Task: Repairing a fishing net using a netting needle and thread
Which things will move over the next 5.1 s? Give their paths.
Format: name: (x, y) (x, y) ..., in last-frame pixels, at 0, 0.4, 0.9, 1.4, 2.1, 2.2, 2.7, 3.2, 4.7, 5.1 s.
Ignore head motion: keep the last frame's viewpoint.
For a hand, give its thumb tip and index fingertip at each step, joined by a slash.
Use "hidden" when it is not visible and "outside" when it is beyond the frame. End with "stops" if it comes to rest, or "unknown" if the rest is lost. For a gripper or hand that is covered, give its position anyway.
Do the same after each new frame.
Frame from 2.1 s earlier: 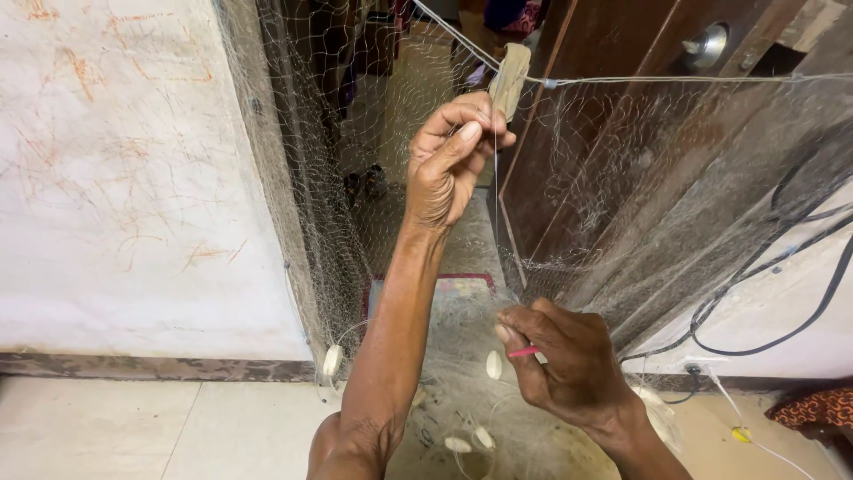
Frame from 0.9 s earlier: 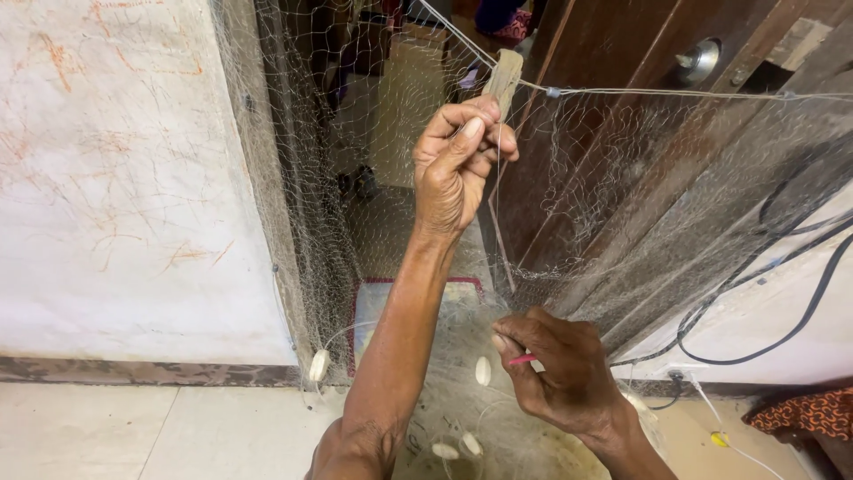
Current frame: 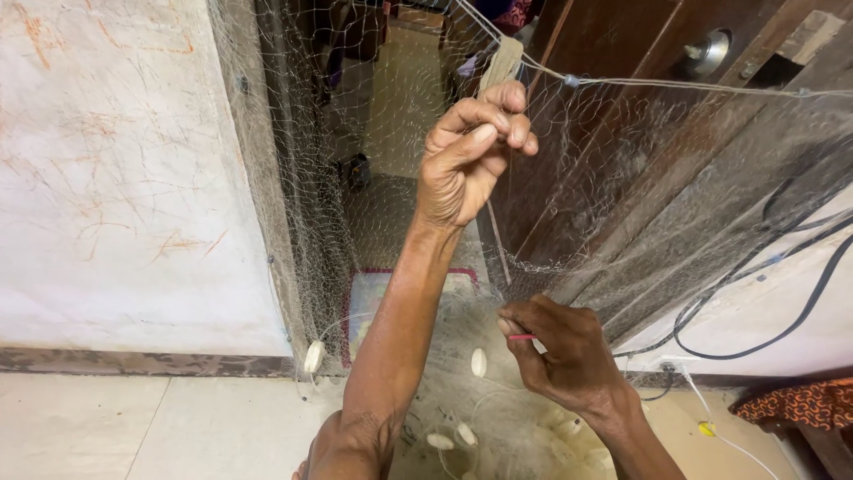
pink netting needle with thread: (524, 337) (538, 338) (557, 337) (614, 325) (657, 324) (655, 326) (632, 326) (633, 327) (624, 358) (635, 360)
left hand: (490, 132)/(499, 125) (490, 121)/(492, 84) (493, 113)/(502, 100) (485, 121)/(488, 108) (486, 135)/(491, 136) (487, 135)/(489, 135) (474, 122)/(472, 114) (484, 121)/(482, 111) (485, 127)/(488, 77) (517, 126)/(521, 110)
right hand: (508, 332)/(501, 320) (517, 331)/(509, 319) (538, 330)/(527, 313) (584, 312)/(577, 304) (611, 308)/(610, 294) (607, 310)/(607, 298) (590, 312)/(587, 299) (590, 312)/(586, 299) (580, 340)/(573, 322) (586, 340)/(581, 324)

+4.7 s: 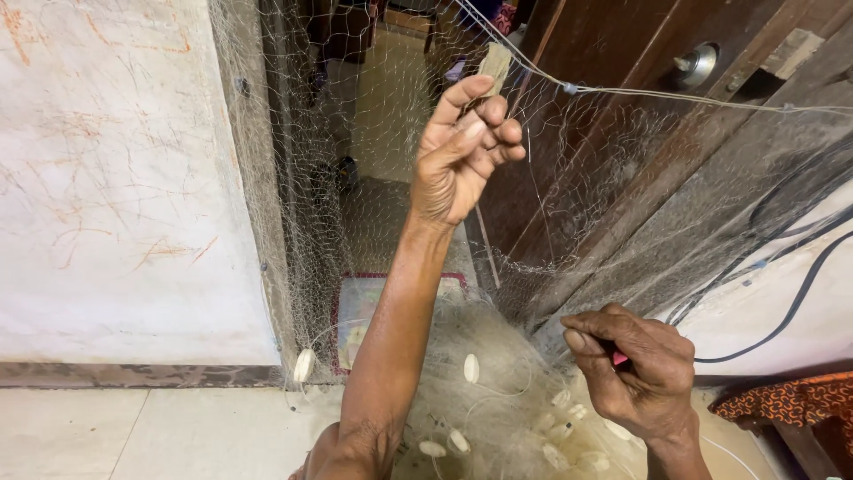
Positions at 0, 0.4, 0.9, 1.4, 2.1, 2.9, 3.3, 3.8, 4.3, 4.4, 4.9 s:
pink netting needle with thread: (618, 359) (628, 360) (632, 361) (576, 361) (573, 358) (578, 391) (521, 397) (475, 389) (433, 372) (429, 369) (410, 372)
nylon fishing net with floats: (533, 192) (535, 193) (539, 194) (537, 194) (536, 196) (545, 199) (549, 199) stops
left hand: (481, 130)/(485, 80) (513, 130)/(517, 114) (501, 126)/(508, 117) (496, 130)/(504, 117) (498, 135)/(505, 121) (510, 137)/(519, 136) (512, 138)/(518, 129) (514, 137)/(518, 122) (527, 144)/(524, 134) stops
right hand: (575, 342)/(568, 323) (580, 341)/(576, 326) (587, 343)/(579, 326) (547, 350)/(538, 331) (548, 349)/(536, 330) (544, 368)/(533, 351) (487, 368)/(481, 355) (448, 366)/(440, 348) (416, 353)/(401, 332) (417, 355)/(400, 332) (397, 349)/(384, 332)

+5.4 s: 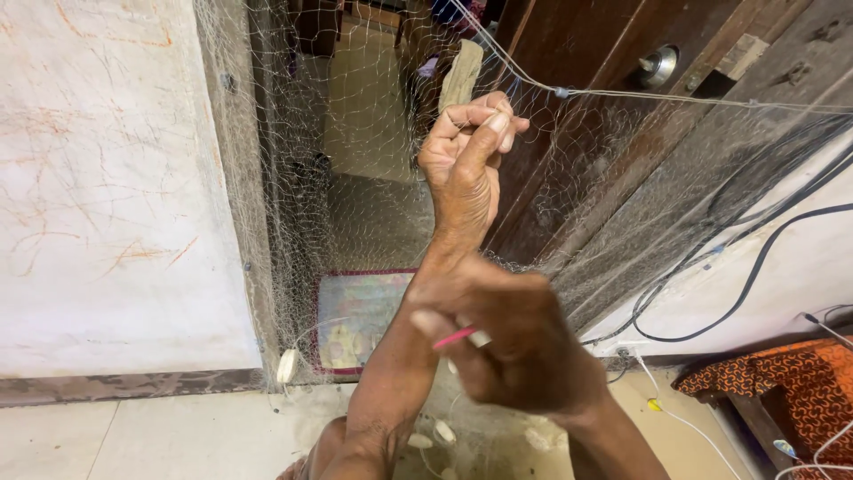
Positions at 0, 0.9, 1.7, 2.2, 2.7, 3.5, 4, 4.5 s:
pink netting needle with thread: (457, 337) (552, 147) (541, 124) (536, 107) (480, 78) (649, 232) (581, 350) (549, 377)
nylon fishing net with floats: (526, 193) (516, 193) (522, 195) (506, 211) (480, 252) (518, 194) stops
left hand: (500, 129)/(490, 121) (500, 125)/(489, 123) (516, 126)/(503, 122) (513, 126)/(502, 121) (494, 117)/(496, 121) (502, 128)/(489, 126) (497, 131)/(484, 130) (502, 140)/(488, 139)
right hand: (431, 319)/(418, 315) (540, 142)/(549, 128) (544, 119)/(555, 119) (528, 104)/(544, 81) (485, 81)/(482, 78) (588, 218)/(603, 190) (545, 318)/(530, 303) (525, 355)/(502, 325)

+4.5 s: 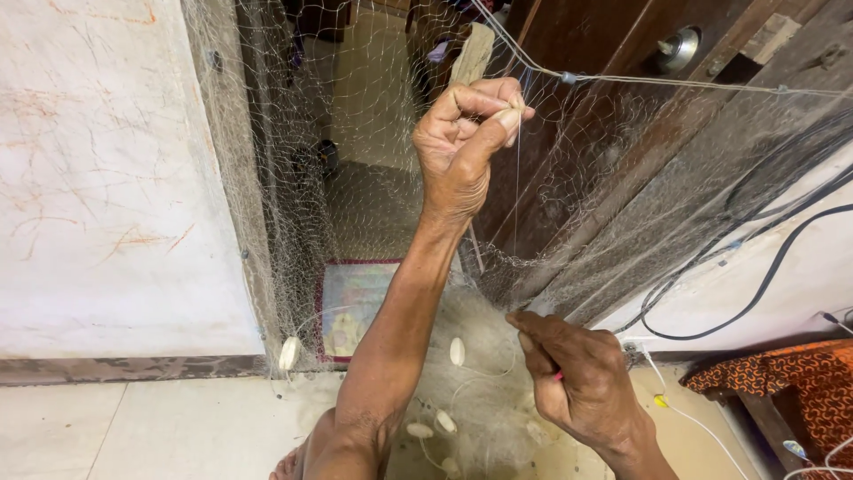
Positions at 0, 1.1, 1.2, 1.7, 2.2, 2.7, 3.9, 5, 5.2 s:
pink netting needle with thread: (558, 376) (578, 373) (583, 373) (596, 374) (587, 376) (571, 389) (608, 393) (619, 397) (615, 401)
left hand: (515, 122)/(500, 121) (509, 126)/(510, 120) (507, 126)/(509, 120) (504, 123)/(510, 121) (510, 130)/(516, 126) (509, 137)/(511, 131) (507, 129)/(511, 127) (528, 122)/(538, 88) (528, 116)/(534, 95)
right hand: (534, 351)/(511, 319) (547, 343)/(526, 317) (555, 340)/(534, 318) (560, 341)/(544, 321) (555, 345)/(537, 321) (549, 363)/(521, 340) (569, 359)/(549, 338) stops

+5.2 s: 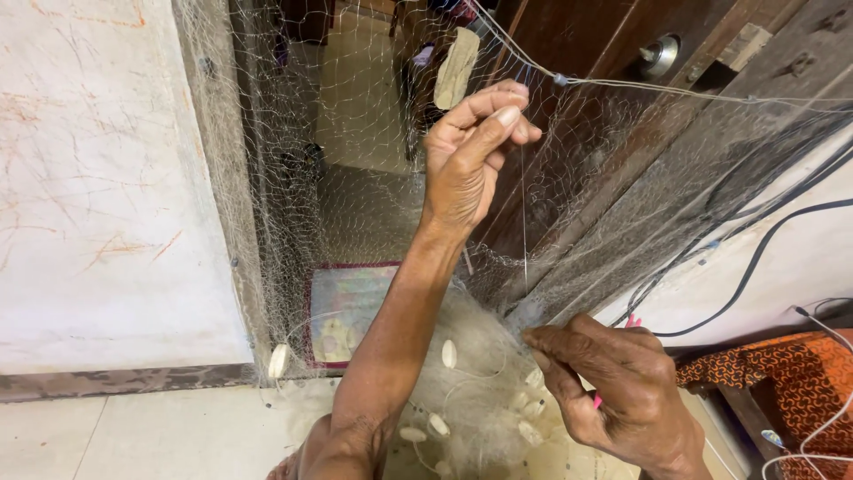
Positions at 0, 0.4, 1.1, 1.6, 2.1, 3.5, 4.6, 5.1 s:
pink netting needle with thread: (598, 397) (571, 408) (446, 345) (610, 127) (589, 128) (565, 97) (643, 136) (487, 128)
nylon fishing net with floats: (525, 184) (526, 184) (523, 182) (530, 184) (529, 182) (533, 192) (510, 217) (494, 298)
left hand: (508, 122)/(514, 101) (513, 122)/(516, 105) (510, 117)/(506, 101) (507, 109)/(508, 97) (511, 105)/(512, 90) (521, 110)/(533, 98) (519, 101)/(532, 88) (507, 103)/(521, 93)
right hand: (550, 360)/(529, 339) (493, 364)/(479, 343) (440, 333)/(397, 289) (601, 138)/(575, 98) (560, 116)/(554, 97) (551, 97)/(558, 97) (512, 78)/(519, 75) (405, 180)/(391, 191)

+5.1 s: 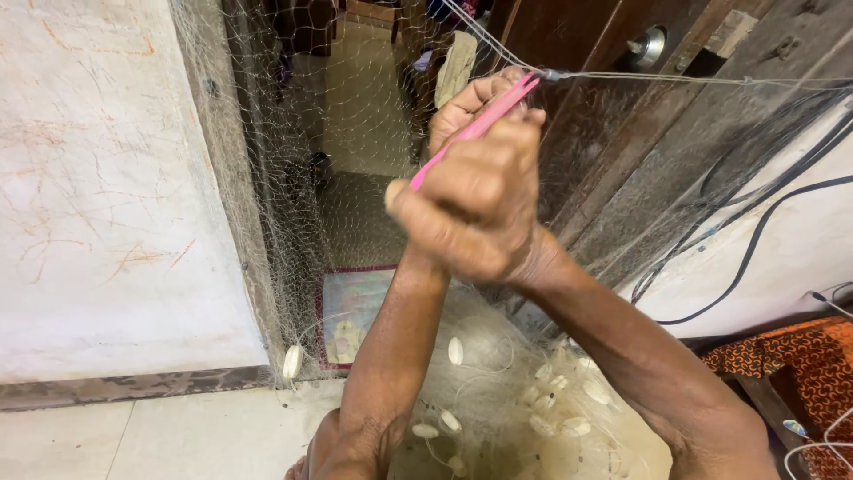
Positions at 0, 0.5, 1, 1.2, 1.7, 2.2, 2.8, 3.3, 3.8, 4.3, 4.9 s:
pink netting needle with thread: (475, 131) (670, 172) (659, 195) (674, 192) (688, 151) (653, 190) (582, 247) (576, 253) (584, 253) (557, 258) (550, 257)
nylon fishing net with floats: (493, 293) (524, 179) (516, 182) (518, 183) (514, 181) (506, 181) (515, 183) stops
left hand: (499, 106)/(511, 95) (508, 106)/(508, 100) (505, 107)/(505, 103) (505, 110)/(505, 107) (499, 108)/(498, 107) (492, 117)/(491, 116) (490, 128)/(494, 122) (496, 133)/(498, 126) (491, 134)/(496, 133) (503, 132)/(505, 130) (504, 125)/(507, 128)
right hand: (401, 182)/(388, 193) (619, 148)/(639, 131) (594, 181)/(590, 183) (613, 173)/(607, 175) (626, 118)/(619, 130) (591, 167)/(588, 179) (537, 235)/(529, 226) (533, 240)/(529, 230) (539, 238)/(535, 228) (519, 241)/(514, 232) (518, 239)/(509, 229)

